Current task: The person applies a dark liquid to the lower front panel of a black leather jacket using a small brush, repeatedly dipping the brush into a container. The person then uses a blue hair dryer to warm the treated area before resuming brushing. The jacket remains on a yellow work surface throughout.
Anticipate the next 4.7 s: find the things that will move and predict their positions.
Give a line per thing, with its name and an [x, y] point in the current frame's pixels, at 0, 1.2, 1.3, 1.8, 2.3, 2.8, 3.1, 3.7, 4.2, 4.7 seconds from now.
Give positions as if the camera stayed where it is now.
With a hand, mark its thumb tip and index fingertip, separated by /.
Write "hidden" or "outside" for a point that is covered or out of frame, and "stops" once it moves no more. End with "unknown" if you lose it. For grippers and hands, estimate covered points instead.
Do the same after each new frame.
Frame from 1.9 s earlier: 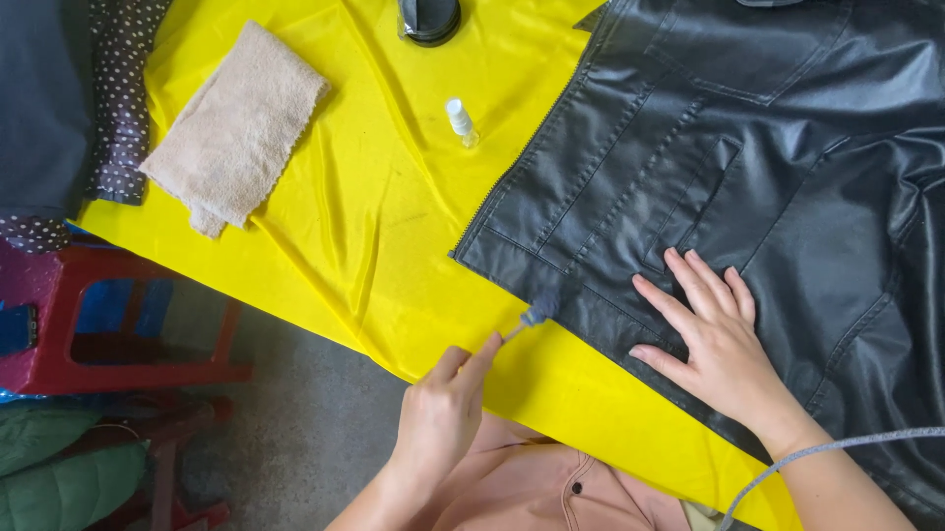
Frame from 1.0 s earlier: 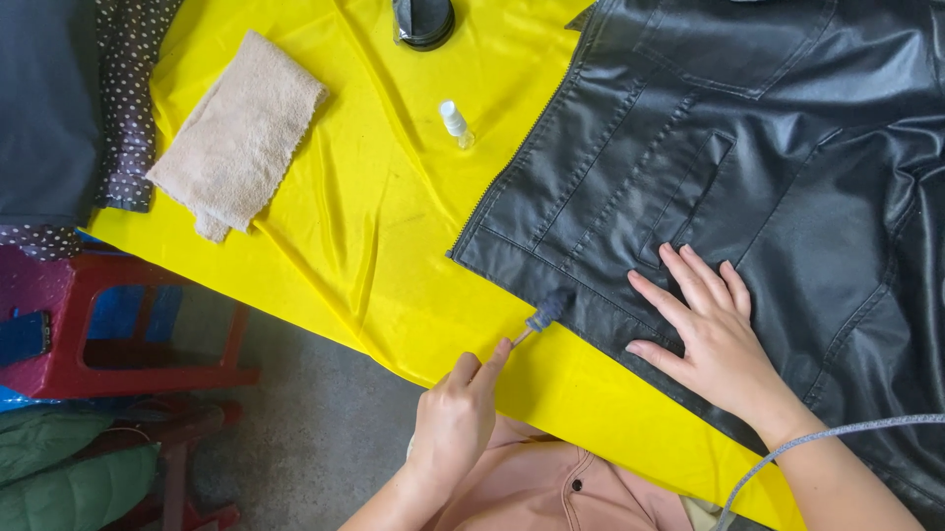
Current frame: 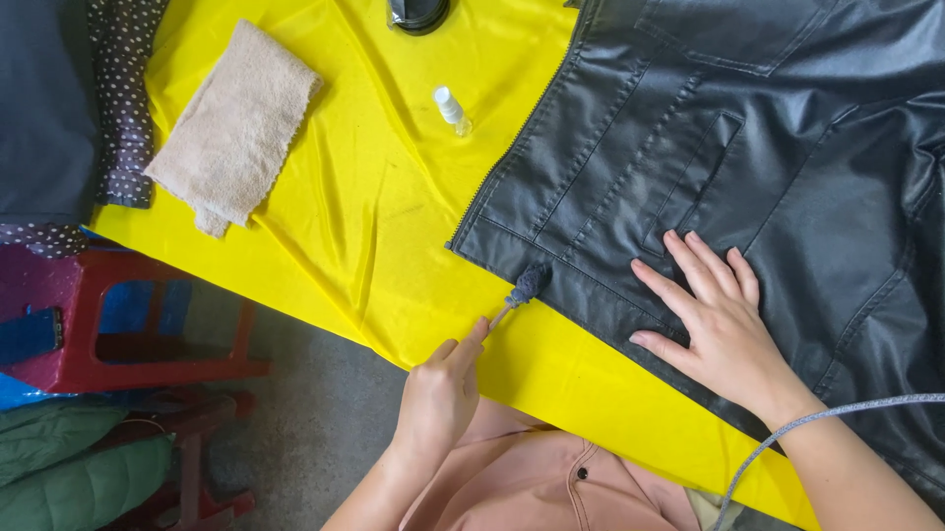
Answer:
small dark-tipped brush: [512, 301] [490, 283] [497, 291] [478, 268] [528, 293] [491, 275] [485, 275] [473, 249] [385, 1] [400, 9]
left hand: [468, 355]/[485, 323] [456, 332]/[466, 298] [444, 345]/[468, 308] [443, 318]/[454, 288] [475, 343]/[497, 304] [459, 330]/[468, 296] [452, 324]/[464, 294] [437, 301]/[448, 268] [351, 44]/[363, 12] [360, 57]/[380, 19]

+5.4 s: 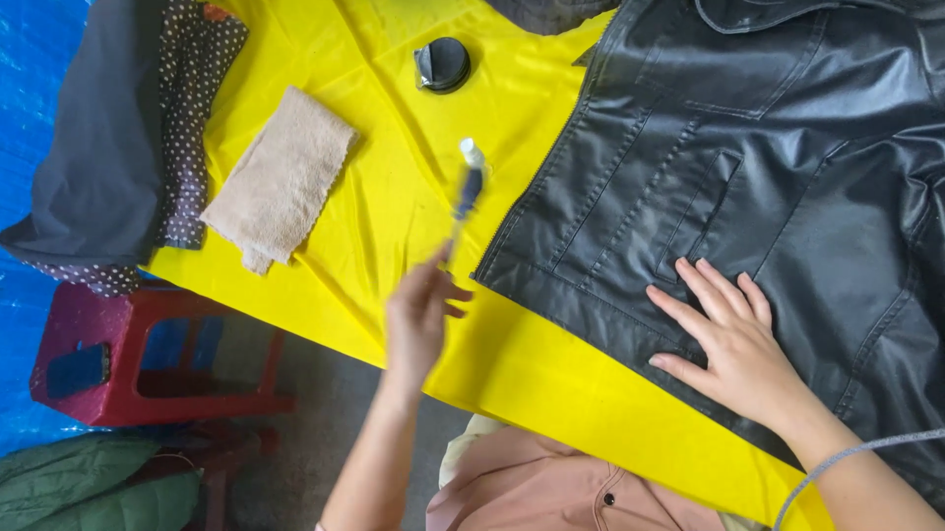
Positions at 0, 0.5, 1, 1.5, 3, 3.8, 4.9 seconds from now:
small dark-tipped brush: [461, 218] [516, 237] [557, 342] [576, 358] [585, 355] [590, 340] [582, 340]
left hand: [447, 279]/[454, 247] [488, 284]/[493, 249] [511, 389]/[527, 357] [528, 420]/[553, 373] [552, 416]/[558, 364] [539, 383]/[560, 348] [536, 396]/[555, 354]
right hand: [656, 358]/[650, 292] [644, 348]/[637, 284] [665, 377]/[653, 314] stops

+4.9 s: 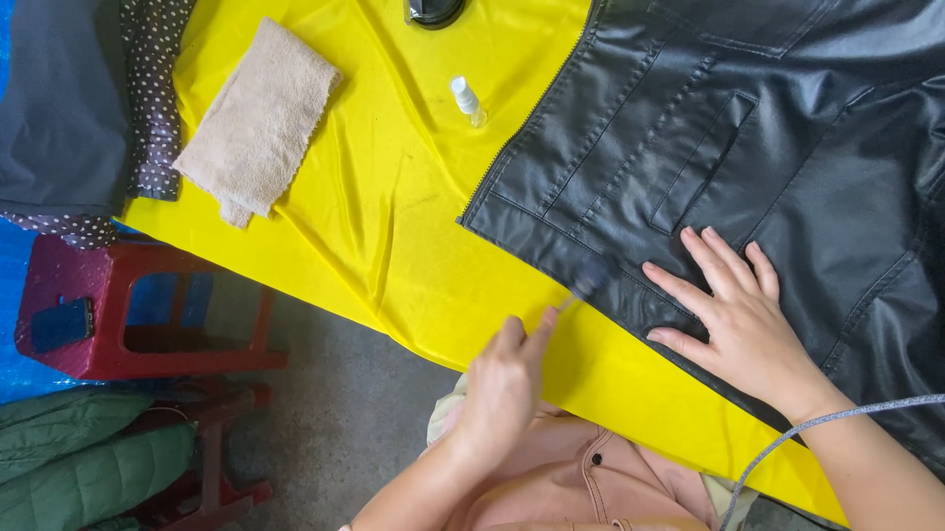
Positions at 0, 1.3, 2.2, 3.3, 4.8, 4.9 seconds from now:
small dark-tipped brush: [574, 296] [568, 306] [561, 306] [364, 102] [345, 93] [360, 92]
black leather jacket: [778, 158] [778, 158] [778, 158] [778, 158] [847, 139] [853, 111]
left hand: [526, 352]/[547, 310] [520, 367]/[539, 316] [511, 347]/[527, 315] [400, 144]/[401, 123] [367, 144]/[364, 114] [371, 147]/[368, 117]
right hand: [656, 335]/[647, 270] [656, 334]/[647, 269] [654, 334]/[645, 270] [810, 202]/[838, 118] [621, 80]/[618, 23] [643, 58]/[642, 6]

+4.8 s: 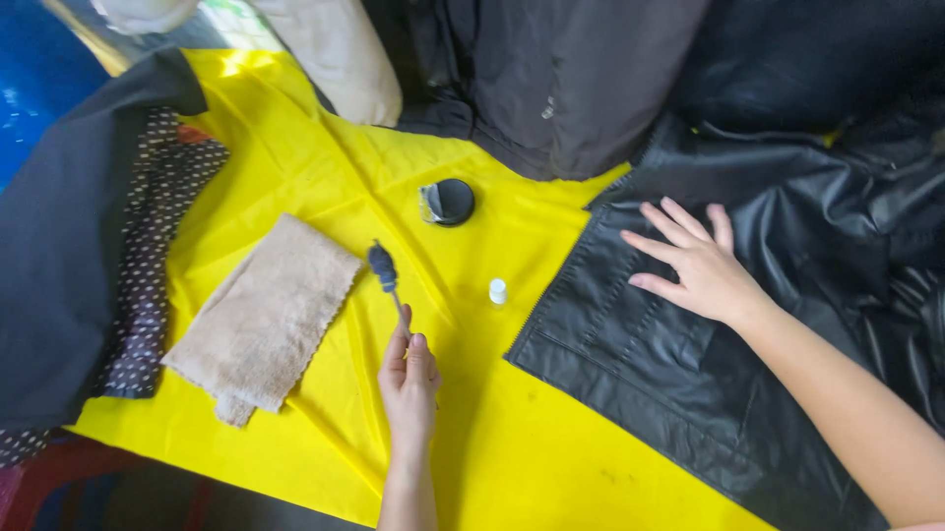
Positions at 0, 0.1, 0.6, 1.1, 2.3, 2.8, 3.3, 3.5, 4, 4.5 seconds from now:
small dark-tipped brush: [393, 292] [404, 288] [431, 197] [440, 210] [662, 417] [652, 415] [671, 433] [642, 412] [651, 402] [677, 419]
black leather jacket: [783, 302] [775, 278] [752, 266] [772, 275] stops
left hand: [418, 340]/[405, 307] [418, 339]/[407, 307] [405, 250]/[415, 211] [417, 252]/[424, 225] [619, 469]/[633, 430] [613, 467]/[626, 433] [625, 494]/[649, 460] [600, 474]/[618, 433] [607, 457]/[628, 423] [639, 484]/[658, 433]
right hand: [634, 277]/[622, 235] [641, 257]/[631, 219] [655, 236]/[654, 196] [658, 238]/[655, 202] [724, 433]/[714, 369] [728, 437]/[718, 370] [722, 438]/[707, 374] [721, 438]/[707, 373] [723, 437]/[708, 375] [726, 439]/[716, 371]

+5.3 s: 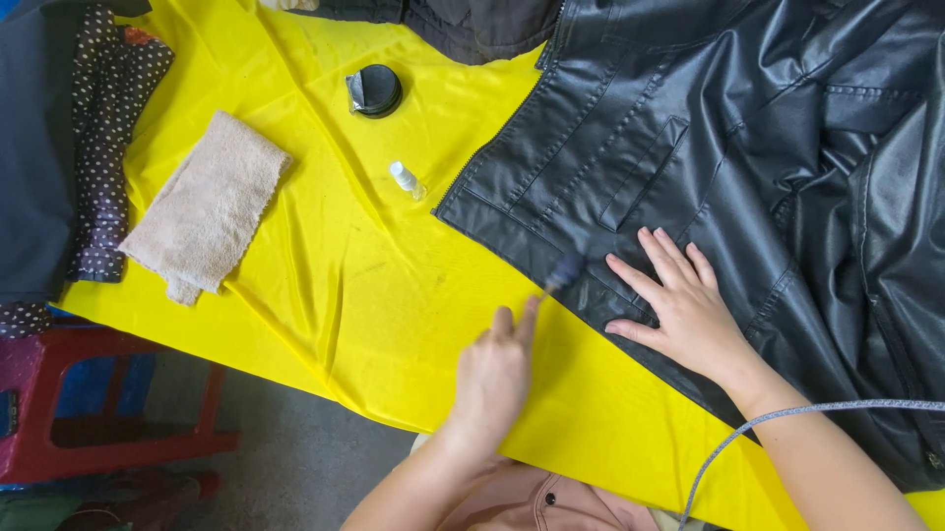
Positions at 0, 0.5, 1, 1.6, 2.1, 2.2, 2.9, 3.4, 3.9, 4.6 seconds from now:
small dark-tipped brush: [551, 289] [572, 305] [577, 315] [570, 293] [582, 315] [573, 325] [553, 320] [571, 335] [564, 296] [530, 269]
left hand: [512, 339]/[532, 309] [524, 364]/[547, 321] [527, 369]/[551, 329] [528, 343]/[549, 309] [527, 367]/[557, 326] [514, 375]/[544, 335] [500, 378]/[527, 333] [515, 384]/[543, 347] [516, 346]/[540, 306] [483, 321]/[507, 292]
right hand: [611, 328]/[607, 263] [611, 326]/[607, 260] [611, 327]/[624, 248] [612, 331]/[623, 256] [610, 327]/[622, 252] [610, 328]/[622, 251] [609, 329]/[621, 253] stops

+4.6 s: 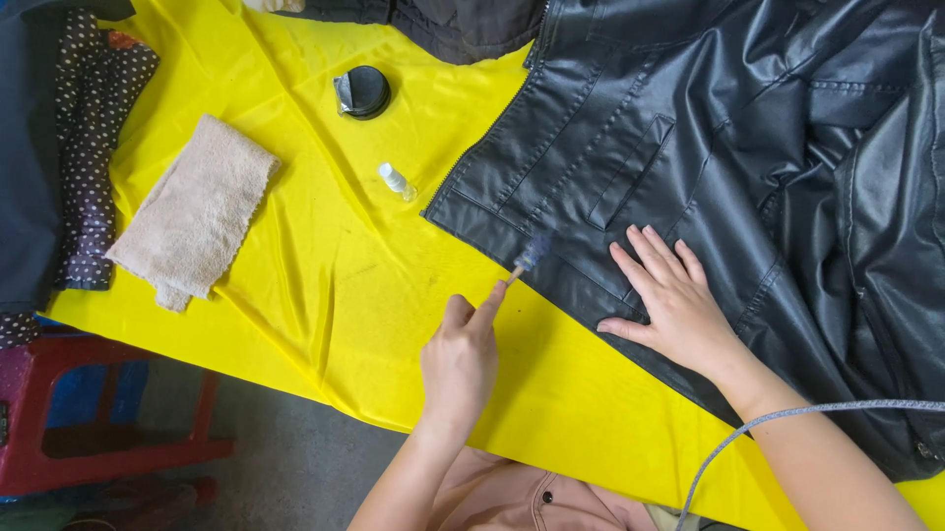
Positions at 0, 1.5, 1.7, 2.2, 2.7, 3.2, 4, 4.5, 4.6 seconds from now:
small dark-tipped brush: [521, 267] [340, 99] [338, 99] [325, 89] [470, 260] [536, 321] [536, 315] [537, 313] [556, 334]
left hand: [475, 320]/[499, 291] [319, 142]/[325, 121] [319, 137]/[325, 123] [305, 138]/[315, 103] [435, 312]/[450, 279] [484, 371]/[508, 334] [491, 353]/[509, 334] [490, 356]/[509, 329] [500, 386]/[526, 346]
right hand: [603, 328]/[612, 256] [611, 329]/[616, 252] [614, 331]/[621, 254] [606, 325]/[611, 250] [616, 310]/[615, 251] [609, 338]/[616, 258] stops

